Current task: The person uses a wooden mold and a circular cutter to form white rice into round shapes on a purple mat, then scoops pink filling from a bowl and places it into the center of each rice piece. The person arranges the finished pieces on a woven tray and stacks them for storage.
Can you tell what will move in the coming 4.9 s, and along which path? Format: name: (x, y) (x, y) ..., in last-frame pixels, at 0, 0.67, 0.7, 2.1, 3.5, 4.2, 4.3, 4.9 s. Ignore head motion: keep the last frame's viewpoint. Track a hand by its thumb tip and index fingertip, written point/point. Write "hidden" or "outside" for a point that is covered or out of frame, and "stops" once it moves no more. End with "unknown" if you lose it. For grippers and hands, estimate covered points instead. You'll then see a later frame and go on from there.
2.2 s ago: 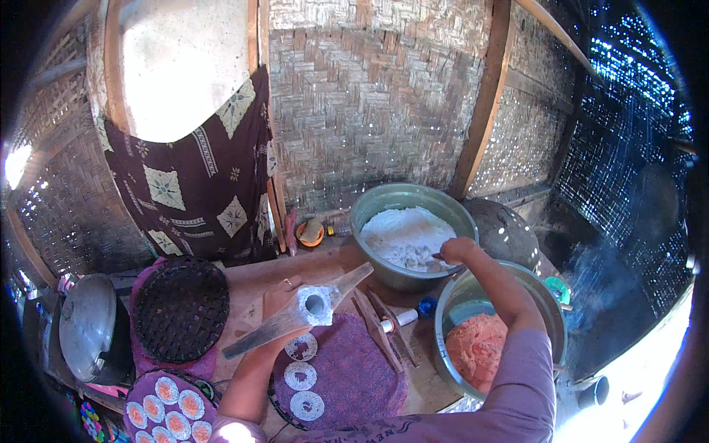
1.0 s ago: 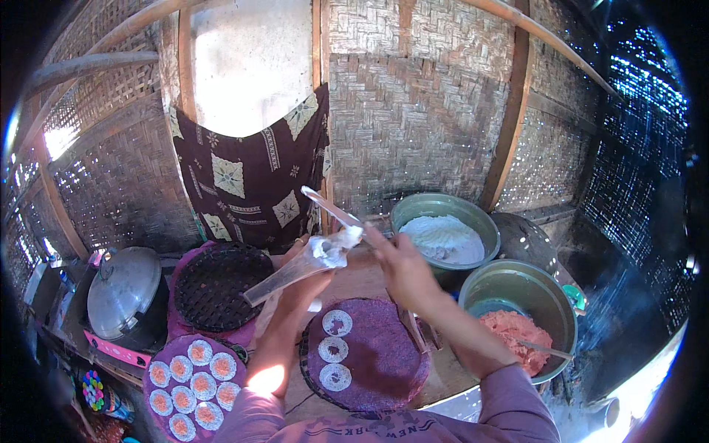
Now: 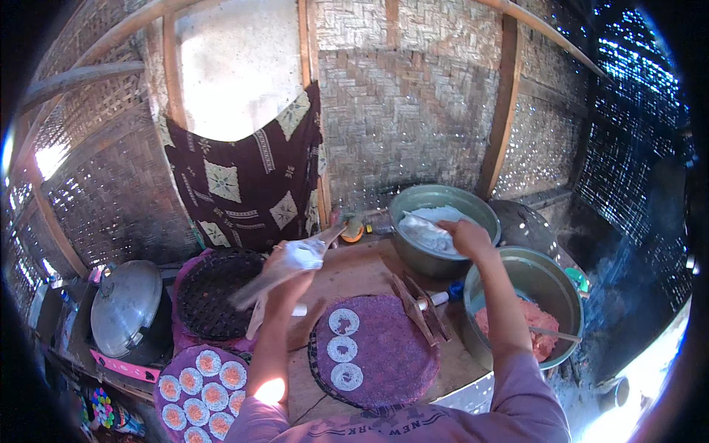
wooden press mold with metal cylinder: (296, 260) (321, 317) (332, 323) (347, 310) (333, 294) (331, 307) (329, 311) (307, 330)
pale wooden plunger with white shaft: (263, 310) (422, 295) (422, 294) (347, 291) (329, 276) (331, 286) (328, 289) (304, 303)
flat dough spatula: (427, 227) (476, 245) stops
thin white ring cutter: (343, 321) (343, 321) (343, 321) (343, 321) (349, 325) (359, 324) (368, 337) (374, 352)
left hand: (316, 257)/(299, 252) (331, 308)/(331, 298) (341, 318)/(341, 307) (288, 280)/(304, 278) (247, 265)/(262, 266) (238, 260)/(253, 266) (235, 262)/(250, 267) (196, 284)/(213, 289)
right hand: (449, 234)/(443, 225) (429, 285)/(398, 289) (424, 289)/(402, 282) (366, 286)/(371, 312) (358, 313)/(354, 309) (368, 315)/(365, 306) (376, 321)/(374, 311) (348, 303)/(346, 292)

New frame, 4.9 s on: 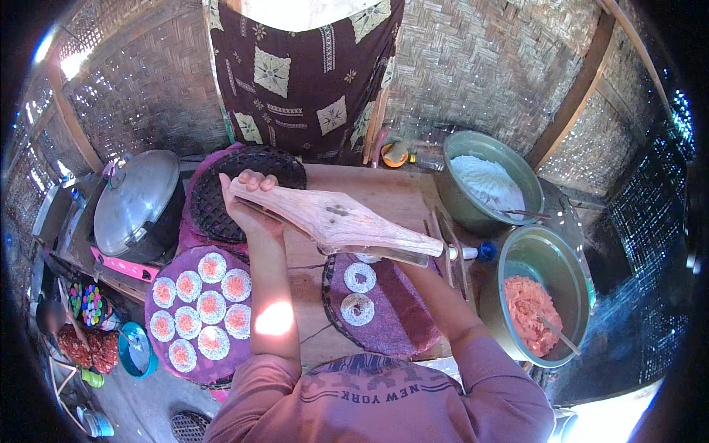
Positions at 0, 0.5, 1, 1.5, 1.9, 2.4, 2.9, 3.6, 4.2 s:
wooden press mold with metal cylinder: (338, 250) (348, 264) (391, 300) (390, 314) (390, 308) (396, 324) (383, 315) (374, 294) (374, 283)
pale wooden plunger with white shaft: (337, 218) (348, 233) (405, 275) (400, 293) (399, 289) (405, 306) (388, 295) (375, 270) (380, 261)
thin white ring cutter: (391, 290) (391, 305) (388, 327) (388, 327) (388, 327) (388, 327) (388, 327) (387, 323) (388, 291)
left hand: (220, 175)/(240, 182) (237, 180)/(257, 192) (310, 209)/(342, 224) (329, 248)/(350, 254) (329, 243)/(348, 249) (338, 261)/(354, 268) (326, 244)/(333, 256) (293, 215)/(302, 233) (292, 201)/(308, 219)
right hand: (378, 229)/(378, 217) (405, 294)/(404, 287) (464, 287)/(428, 307) (435, 298)/(421, 317) (430, 296)/(427, 323) (437, 311)/(435, 339) (429, 286)/(392, 310) (398, 307)/(397, 299) (406, 262)/(390, 273)

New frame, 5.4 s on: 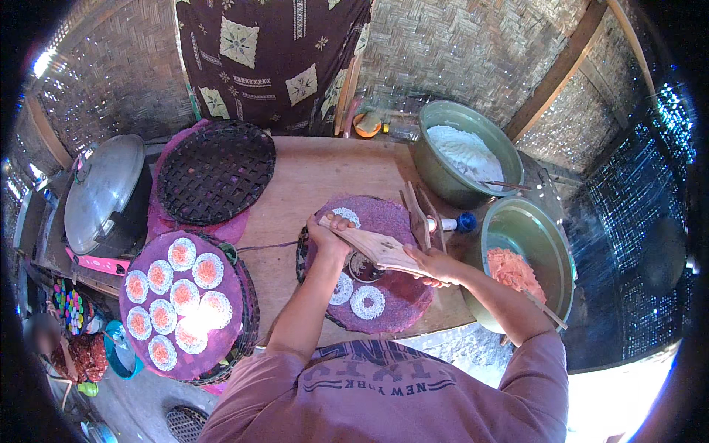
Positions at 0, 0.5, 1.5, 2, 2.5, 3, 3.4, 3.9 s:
wooden press mold with metal cylinder: (373, 265) (360, 254) hidden hidden hidden hidden (352, 251) (477, 229)
pale wooden plunger with white shaft: (382, 248) (363, 236) (298, 223) (307, 235) (292, 284) (281, 291) (360, 229) (499, 216)
thin white ring cutter: (366, 267) (366, 267) (370, 257) (375, 236) stops
brown wooden press with white tube: (428, 224) (428, 224) (428, 224) (428, 224) (423, 214) (395, 169) stops
left hand: (311, 214)/(327, 217) (291, 192)/(306, 201) (167, 182)/(201, 202) (176, 175)/(209, 202) (189, 205)/(232, 255) (165, 221)/(207, 262) (268, 240)/(275, 235) (323, 314)/(325, 307)
right hand: (407, 246)/(418, 278) (403, 229)/(388, 262) (385, 243)/(386, 244) (390, 224)/(394, 217) (420, 241)/(443, 221) (383, 186)/(397, 164) (382, 289)/(375, 272) (482, 276)/(472, 252)

